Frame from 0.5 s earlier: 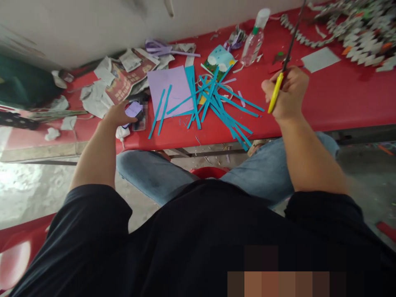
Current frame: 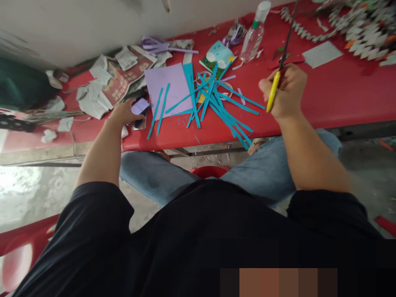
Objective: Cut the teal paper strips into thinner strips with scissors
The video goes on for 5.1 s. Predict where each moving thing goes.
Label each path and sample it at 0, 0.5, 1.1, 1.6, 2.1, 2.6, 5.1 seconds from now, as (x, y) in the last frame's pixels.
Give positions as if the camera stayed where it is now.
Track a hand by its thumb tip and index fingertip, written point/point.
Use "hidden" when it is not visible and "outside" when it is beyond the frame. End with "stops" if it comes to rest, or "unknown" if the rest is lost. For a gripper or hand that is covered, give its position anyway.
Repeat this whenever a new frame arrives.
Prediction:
scissors with yellow and red handles: (282, 64) (277, 66) (238, 83) (226, 87) (215, 125) (230, 127) (211, 144)
teal paper strip: (186, 98) (186, 98) (192, 92) (181, 95) (183, 109) (171, 119) (170, 141)
left hand: (144, 117)/(135, 98) (143, 114)/(129, 95) (178, 107)/(178, 103) (183, 99)/(178, 105) (195, 129)/(193, 127) (179, 150)/(186, 136) (177, 127)/(185, 134)
right hand: (256, 77)/(268, 81) (255, 84)/(263, 84) (224, 95)/(233, 100) (219, 97)/(226, 107) (203, 139)/(209, 143) (210, 141)/(220, 137) (206, 149)/(208, 151)

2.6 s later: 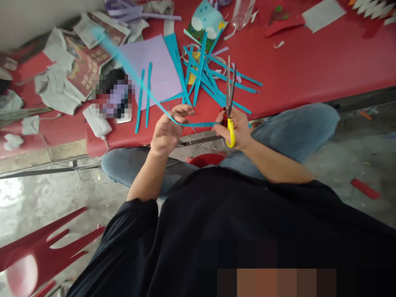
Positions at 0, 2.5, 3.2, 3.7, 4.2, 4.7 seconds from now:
scissors with yellow and red handles: (229, 110) (209, 131) (214, 120) (217, 121) (212, 126) (209, 131)
teal paper strip: (160, 106) (163, 133) (158, 130) (179, 115) (182, 114) (185, 115)
left hand: (175, 142)/(181, 125) (168, 115)/(179, 123) (186, 118)/(186, 128) (200, 125)/(197, 134) (196, 123)/(190, 132) unknown
right hand: (208, 128)/(218, 122) (204, 138)/(206, 140) (206, 129)/(208, 138) (200, 134)/(208, 138) (207, 135)/(207, 142) (203, 150)/(206, 141)

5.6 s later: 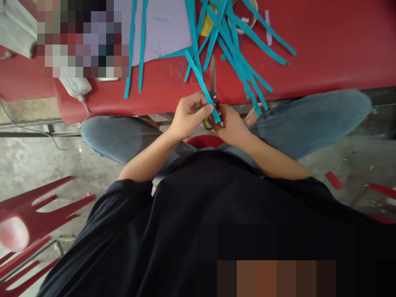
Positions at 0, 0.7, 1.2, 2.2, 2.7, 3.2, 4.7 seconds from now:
scissors with yellow and red handles: (213, 101) (180, 88) (206, 108) (216, 118) (213, 119) (211, 121) (209, 119)
teal paper strip: (200, 82) (176, 75) (201, 90) (182, 80) (189, 77) (190, 76) (195, 76)
left hand: (215, 103)/(205, 112) (186, 80)/(178, 94) (211, 102)/(202, 114) (186, 86)/(184, 98) (196, 93)/(188, 102) (200, 92)/(191, 103) (204, 98)/(194, 104)
right hand: (209, 121)/(210, 115) (227, 117)/(219, 118) (206, 140)/(198, 135) (212, 128)/(211, 136) unknown

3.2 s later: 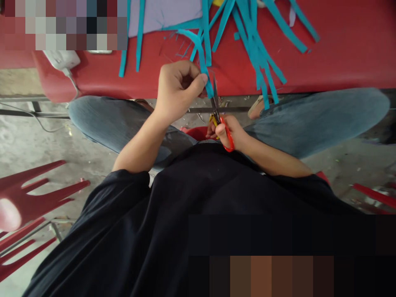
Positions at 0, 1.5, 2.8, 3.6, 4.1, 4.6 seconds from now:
scissors with yellow and red handles: (217, 111) (216, 108) (244, 97) (229, 103) (220, 106) (220, 105)
teal paper strip: (200, 53) (206, 54) (209, 65) (199, 55) (204, 63) (207, 68)
left hand: (210, 74)/(198, 88) (213, 83)/(201, 90) (224, 98)/(210, 104) (209, 75)/(197, 93) (217, 85)/(204, 100) (219, 88)/(204, 102)
right hand: (217, 128)/(213, 135) (215, 128)/(215, 135) (219, 110)/(222, 120) unknown

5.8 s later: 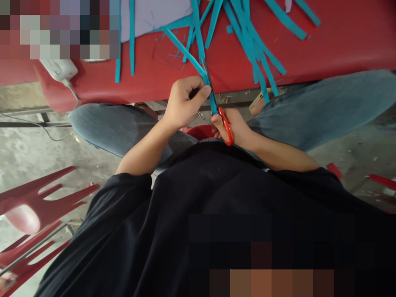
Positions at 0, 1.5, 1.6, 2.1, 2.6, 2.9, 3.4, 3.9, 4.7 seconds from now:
scissors with yellow and red handles: (214, 100) (214, 103) (215, 102) (216, 102) (214, 99) (215, 98) (256, 78) (250, 79) (215, 99)
teal paper strip: (196, 64) (200, 45) (200, 43) (198, 43) (192, 45) (194, 46) (217, 56) (214, 57) (202, 52)
left hand: (213, 87)/(199, 101) (215, 86)/(195, 103) (215, 87)/(196, 103) (216, 88)/(196, 104) (215, 86)/(195, 103) (213, 86)/(194, 102) (215, 110)/(205, 117) (219, 102)/(206, 111) (210, 84)/(200, 97)
right hand: (204, 120)/(215, 126) (212, 120)/(216, 129) (212, 120)/(215, 129) (210, 118)/(212, 127) (206, 121)/(214, 125) (207, 116)/(215, 123) (219, 96)/(227, 102) (214, 100)/(227, 105) (211, 120)/(217, 120)

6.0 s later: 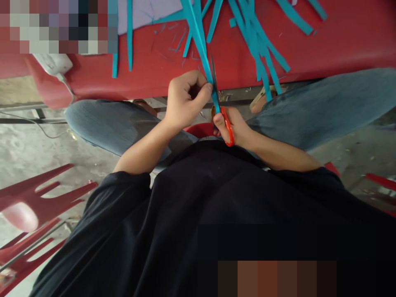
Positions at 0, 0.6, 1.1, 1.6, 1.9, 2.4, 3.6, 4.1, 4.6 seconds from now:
teal paper strip: (202, 53) (200, 54) (200, 56) (202, 60) (202, 60) (202, 61) (203, 64) stops
right hand: (212, 117)/(217, 126) (210, 118)/(217, 127) (211, 120)/(218, 125) (212, 120)/(216, 127) (210, 119)/(215, 127) (211, 120)/(215, 128) (211, 120)/(214, 127) (206, 124)/(217, 128) (208, 120)/(213, 128)

